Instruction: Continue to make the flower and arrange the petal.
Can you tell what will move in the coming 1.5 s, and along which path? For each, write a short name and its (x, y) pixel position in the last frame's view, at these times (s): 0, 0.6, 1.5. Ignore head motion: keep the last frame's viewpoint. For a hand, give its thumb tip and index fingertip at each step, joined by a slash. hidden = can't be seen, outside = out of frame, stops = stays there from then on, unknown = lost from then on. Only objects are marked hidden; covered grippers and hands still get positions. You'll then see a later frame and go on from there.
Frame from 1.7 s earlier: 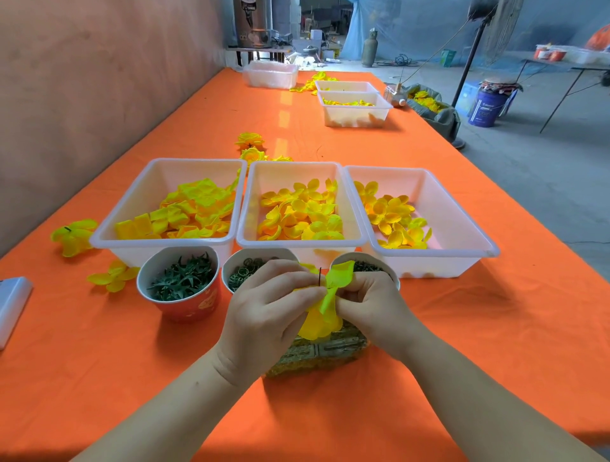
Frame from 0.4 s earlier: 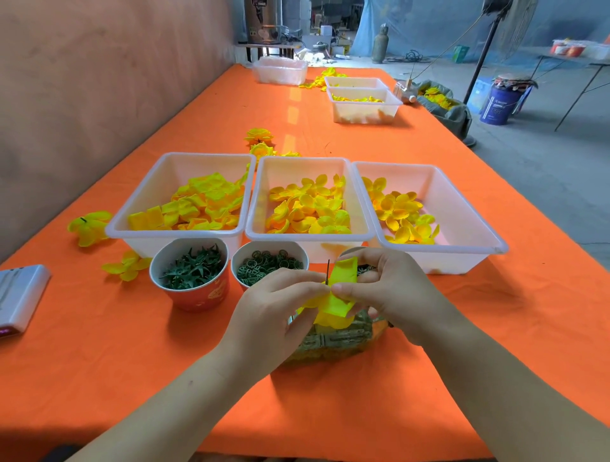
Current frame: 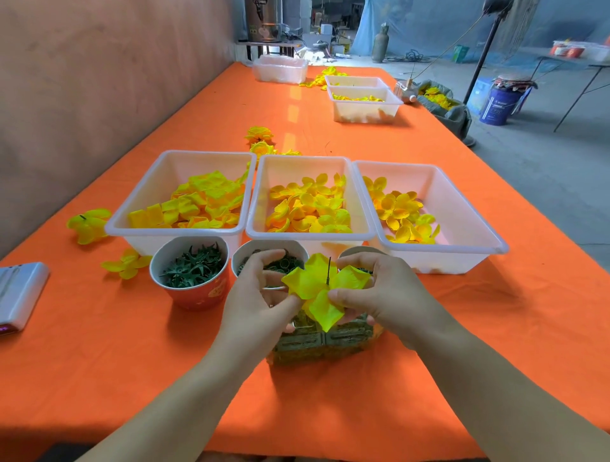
left hand: (309, 293)/(292, 249) (311, 304)/(298, 271) (283, 303)/(282, 274)
right hand: (330, 296)/(334, 266) (328, 294)/(328, 262) (320, 291)/(323, 289)

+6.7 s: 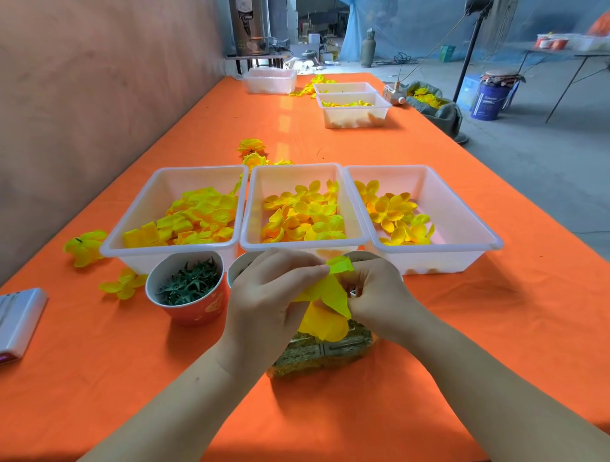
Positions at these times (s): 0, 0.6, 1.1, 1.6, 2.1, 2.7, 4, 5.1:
yellow artificial flower on stem: hidden (326, 322) (327, 324) (331, 324) (329, 318) (325, 310) (322, 307) (325, 313)
yellow fabric petal: hidden hidden (330, 295) (333, 297) (325, 294) (323, 297) (322, 300) (322, 305)

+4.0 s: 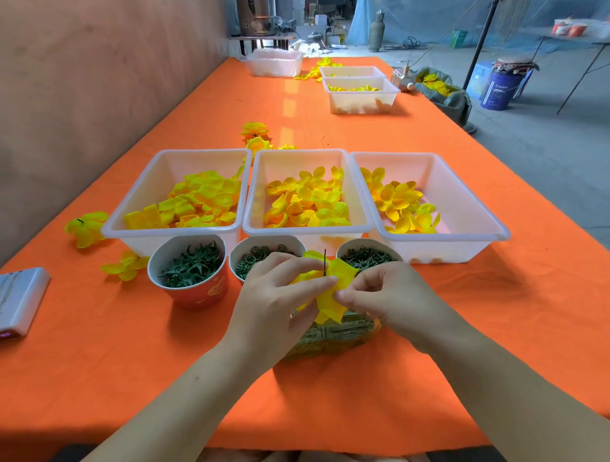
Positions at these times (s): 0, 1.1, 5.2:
left hand: (313, 293)/(331, 276) (317, 305)/(328, 290) unknown
right hand: (330, 292)/(349, 308) (320, 278)/(314, 271) (311, 283)/(315, 280)

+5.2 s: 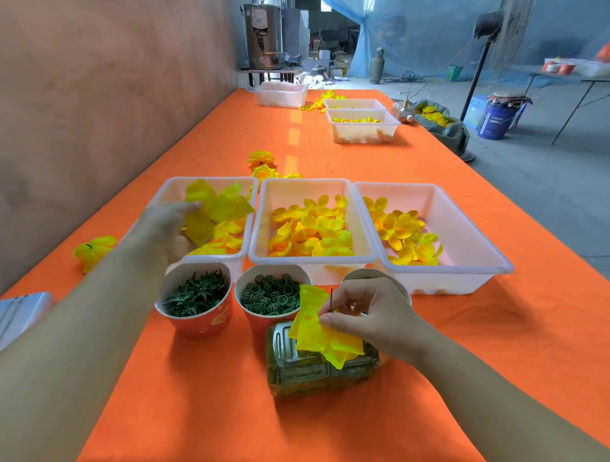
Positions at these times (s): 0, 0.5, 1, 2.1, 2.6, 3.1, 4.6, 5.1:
yellow artificial flower on stem: (326, 329) (325, 329) (326, 330) hidden hidden (333, 340) (330, 336) (334, 333)
yellow fabric petal: hidden (287, 226) (301, 237) hidden hidden (336, 310) (335, 310) (340, 313)

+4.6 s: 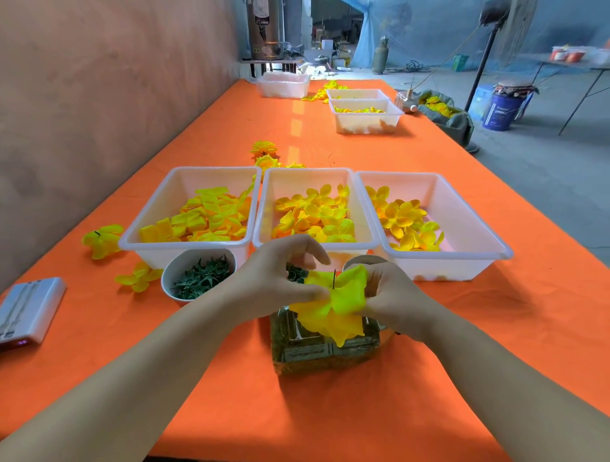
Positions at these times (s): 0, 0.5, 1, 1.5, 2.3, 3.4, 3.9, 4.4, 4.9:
yellow artificial flower on stem: (333, 314) (336, 312) (335, 311) (336, 310) (331, 305) (334, 302) (333, 298) (332, 300) (330, 303)
yellow fabric petal: (337, 291) (342, 293) (340, 294) (337, 302) (327, 297) (333, 296) (331, 292) (329, 293) (324, 297)
left hand: (328, 291)/(332, 270) (344, 283)/(337, 283) (339, 295)/(334, 291) (332, 294)/(336, 292) (320, 297)/(301, 309) (310, 293)/(305, 300) (315, 303)/(306, 293) (316, 301)/(305, 293) (309, 309)/(299, 301)
right hand: (330, 307)/(338, 309) (330, 305)/(341, 303) (338, 273)/(340, 282) (347, 271)/(345, 262) (331, 305)/(337, 295) (347, 299)/(359, 287) (350, 282)/(353, 279) (331, 293)/(330, 284) (326, 298)/(329, 297)

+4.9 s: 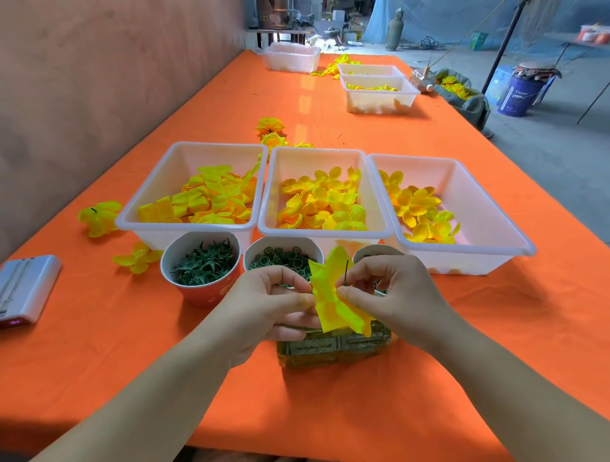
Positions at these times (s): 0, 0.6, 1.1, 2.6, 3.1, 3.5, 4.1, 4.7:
yellow artificial flower on stem: (341, 297) (339, 303) (339, 302) (338, 304) (341, 309) (341, 312) (345, 306) (350, 307)
yellow fabric petal: (335, 291) (334, 298) (334, 297) (335, 299) (339, 305) (339, 307) (343, 301) (348, 303)
green plastic calyx: hidden hidden (201, 249) (355, 253) (358, 268) (347, 276) (350, 292) (352, 293)
left hand: (318, 303)/(308, 294) (221, 268)/(224, 254) (202, 259)/(200, 247) (363, 259)/(357, 246) (358, 271)/(360, 260) (352, 279)/(355, 274) (358, 287)/(351, 282) (359, 284)/(353, 285)
right hand: (337, 292)/(340, 291) (339, 295)/(337, 296) (338, 293)/(338, 294) (339, 290)/(347, 294) (340, 288)/(357, 298) (341, 288)/(358, 299) (340, 297)/(346, 291) (350, 281)/(355, 278)

